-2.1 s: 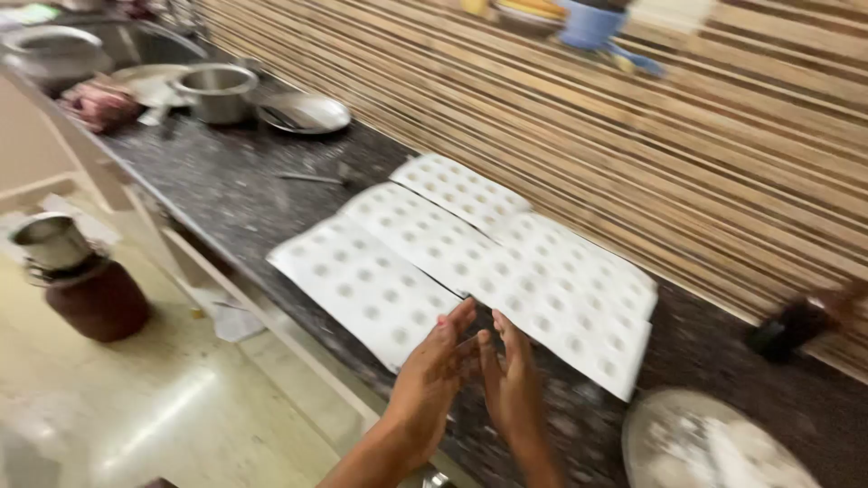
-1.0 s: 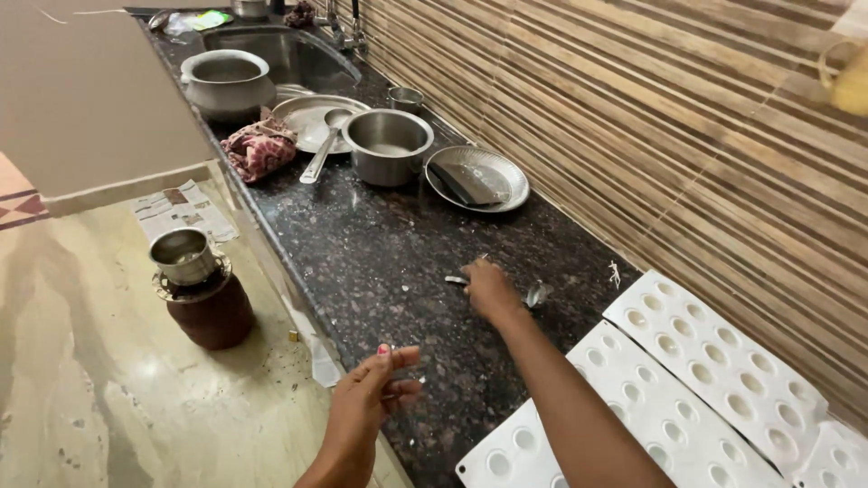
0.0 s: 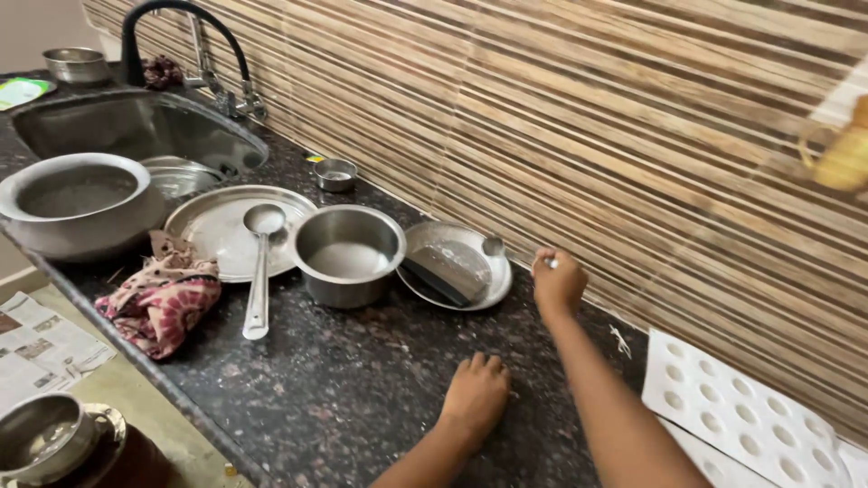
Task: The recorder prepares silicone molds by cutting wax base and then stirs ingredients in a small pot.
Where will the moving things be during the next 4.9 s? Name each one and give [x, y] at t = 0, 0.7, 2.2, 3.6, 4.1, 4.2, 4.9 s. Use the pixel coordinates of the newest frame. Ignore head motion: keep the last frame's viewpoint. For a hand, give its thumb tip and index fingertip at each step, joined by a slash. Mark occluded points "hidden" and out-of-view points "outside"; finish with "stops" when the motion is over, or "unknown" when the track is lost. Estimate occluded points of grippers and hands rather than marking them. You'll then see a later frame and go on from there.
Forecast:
small steel spoon: [518, 255] [495, 280] stops
short white wick string: [491, 408] [505, 405] [366, 330] [366, 330] [366, 330] [366, 330] hidden
pink patterned cloth: [160, 298] [160, 298] [174, 301] outside [590, 437] [565, 409] [309, 380]
left hand: [499, 387]/[499, 378] [486, 400]/[492, 388] [214, 320]/[151, 282] outside [621, 470]/[624, 429] [596, 440]/[598, 398] [336, 389]/[334, 355]
right hand: [538, 255]/[537, 258] [550, 314]/[558, 304] [463, 288]/[466, 273] outside outside outside [584, 481]/[588, 447]

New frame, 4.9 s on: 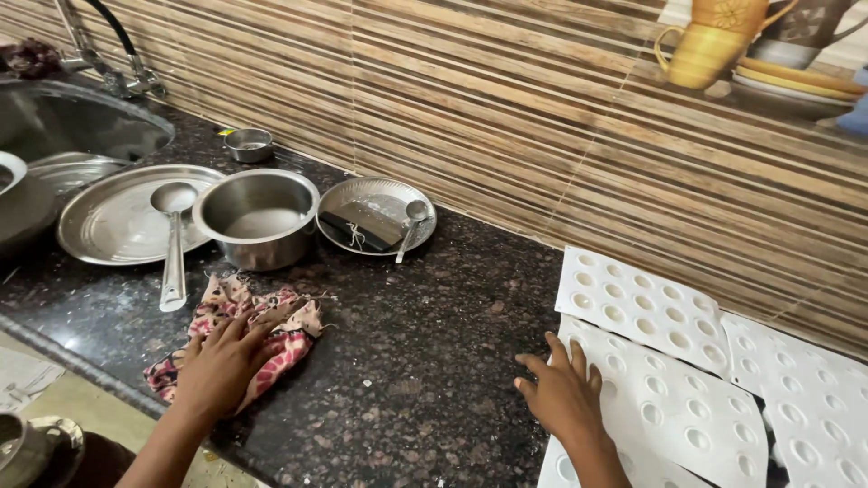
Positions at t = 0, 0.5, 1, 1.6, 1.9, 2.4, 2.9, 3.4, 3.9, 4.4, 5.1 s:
pink patterned cloth: [237, 344] [200, 325] [376, 346] stops
white silicone mold: [660, 400] [660, 400] [697, 403] [728, 416] [719, 402] [722, 391] [710, 396] [701, 391] [754, 390] stops
white silicone mold: [624, 469] [624, 469] [624, 469] [624, 469] [624, 469] [624, 469] [624, 469] [624, 469] outside outside outside
left hand: [275, 354]/[268, 322] [227, 322]/[234, 301] [568, 385]/[553, 347] [613, 359]/[596, 353] [617, 337]/[607, 330] [614, 335]/[616, 322] [603, 333]/[602, 326] [601, 335]/[594, 327] [620, 422]/[601, 426] [647, 465]/[632, 452] [629, 450]/[602, 416]
right hand: [518, 385]/[520, 358] [546, 374]/[541, 370] [682, 383]/[692, 370] [795, 446]/[823, 427] [811, 422]/[826, 413] [821, 422]/[842, 404] [822, 427]/[834, 410] [830, 425]/[838, 413] outside outside outside

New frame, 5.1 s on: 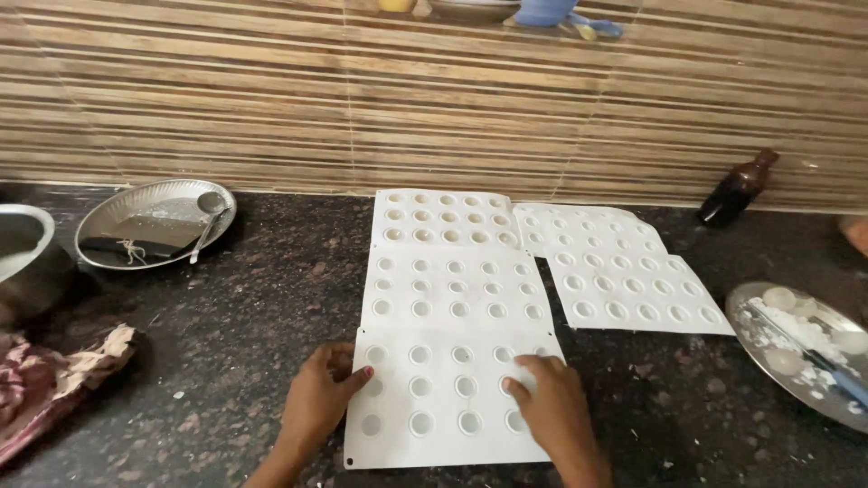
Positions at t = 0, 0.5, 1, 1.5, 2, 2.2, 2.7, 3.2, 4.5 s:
white silicone mold: [458, 393] [562, 358] stops
blue-handled knife: [814, 357] [814, 357] [814, 357] [810, 367] [806, 369] [826, 361] [866, 342] [854, 324] [855, 330]
round white wax piece: [784, 361] [784, 361] [784, 361] [784, 361] [800, 385] [810, 380] [808, 346] [802, 333] [816, 342]
left hand: [368, 370]/[351, 353] [387, 366]/[370, 344] [382, 366]/[374, 355] [692, 395]/[693, 381] [804, 405]/[798, 362] [814, 397]/[808, 360] [811, 359]/[813, 332] [806, 333]/[807, 315] [832, 354]/[818, 324]
right hand: [508, 380]/[522, 353] [568, 376]/[570, 358] [631, 392]/[626, 358] [821, 379]/[827, 362] [829, 390]/[819, 367] [830, 383]/[831, 365] [866, 352]/[848, 347] [847, 335]/[833, 345] [834, 338]/[835, 349]

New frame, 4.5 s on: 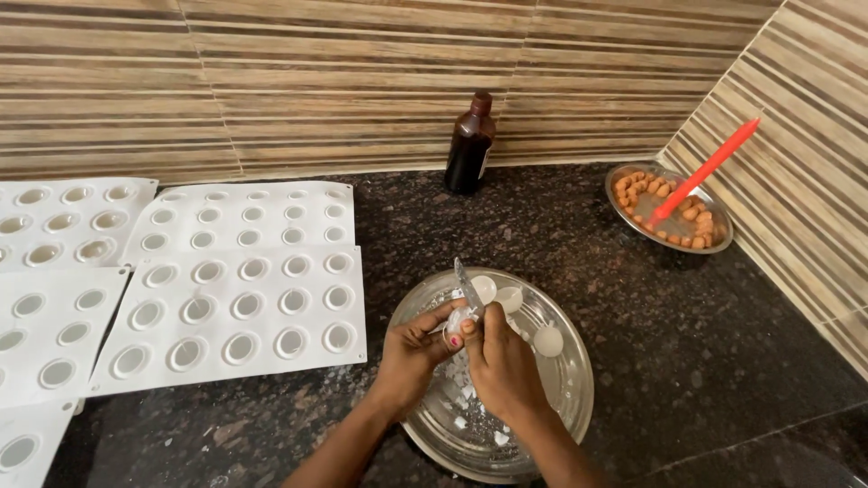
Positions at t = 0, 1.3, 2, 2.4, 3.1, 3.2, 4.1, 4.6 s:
blue-handled knife: [477, 308] [476, 310] [465, 310] [480, 303] [473, 310] [470, 309] [468, 323] [467, 323]
round white wax piece: [458, 323] [454, 325] [446, 322] [448, 311] [451, 323] [450, 321] [444, 316] [435, 312]
left hand: [462, 338]/[465, 301] [458, 334]/[464, 301] [453, 328]/[459, 297] [441, 308]/[459, 289] [450, 320]/[467, 316] [449, 321]/[464, 319] [446, 318]/[462, 303] [442, 314]/[452, 296]
right hand: [466, 318]/[480, 326] [463, 318]/[478, 327] [459, 310]/[463, 330] [455, 322]/[476, 313] [453, 332]/[466, 312] [450, 332]/[465, 321] [447, 325]/[465, 332] [445, 319]/[460, 342]

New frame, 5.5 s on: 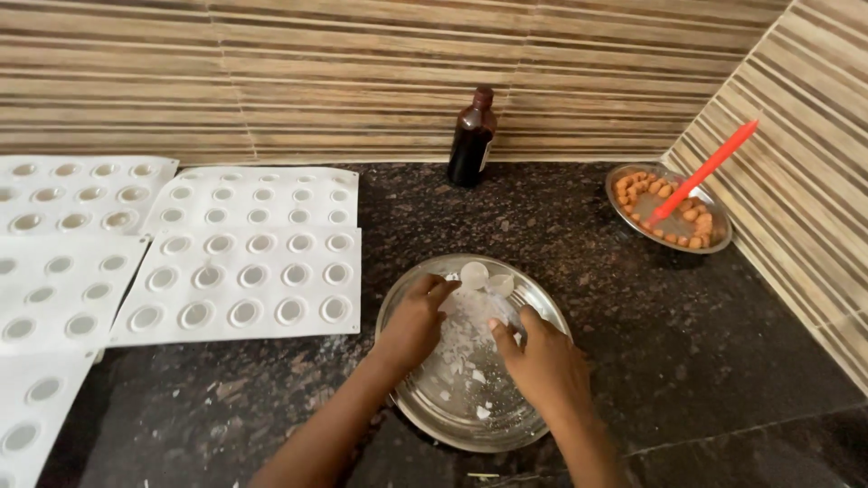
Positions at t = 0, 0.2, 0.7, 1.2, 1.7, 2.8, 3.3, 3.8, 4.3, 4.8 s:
blue-handled knife: [519, 335] [493, 332] [451, 405] hidden hidden hidden hidden hidden hidden hidden
round white wax piece: [449, 297] [430, 310] [384, 360] hidden hidden hidden hidden hidden hidden hidden
long steel ladle: hidden hidden hidden hidden outside outside [160, 206] outside outside outside
left hand: [442, 317]/[459, 281] [416, 324]/[432, 292] [347, 415]/[346, 397] outside outside outside outside outside outside outside
right hand: [495, 324]/[516, 332] [490, 338]/[498, 324] [434, 356]/[447, 333] [180, 475]/[181, 441] outside outside [182, 255]/[190, 264] unknown

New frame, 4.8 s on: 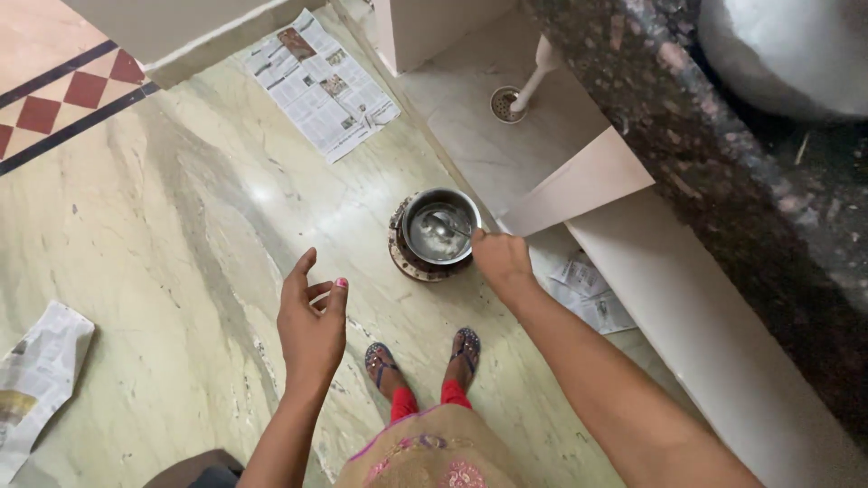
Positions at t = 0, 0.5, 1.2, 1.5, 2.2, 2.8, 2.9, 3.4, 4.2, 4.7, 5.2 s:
long steel ladle: [464, 230] [453, 250] [459, 244] [455, 256] [459, 241] [436, 255] [437, 255] [457, 245] [456, 253] stops
left hand: [340, 283]/[311, 251] [357, 288]/[339, 256] [353, 303]/[332, 273] [356, 302]/[336, 272] [358, 308]/[337, 277] [357, 309]/[337, 279] stops
right hand: [487, 248]/[486, 242] [476, 256]/[475, 256] [486, 259]/[484, 253] [484, 267]/[482, 264] [481, 253]/[480, 250] [463, 267]/[463, 264] [464, 266]/[465, 263] [476, 264]/[488, 259] [476, 269]/[486, 263] [484, 268]/[498, 259] [480, 270]/[493, 260]

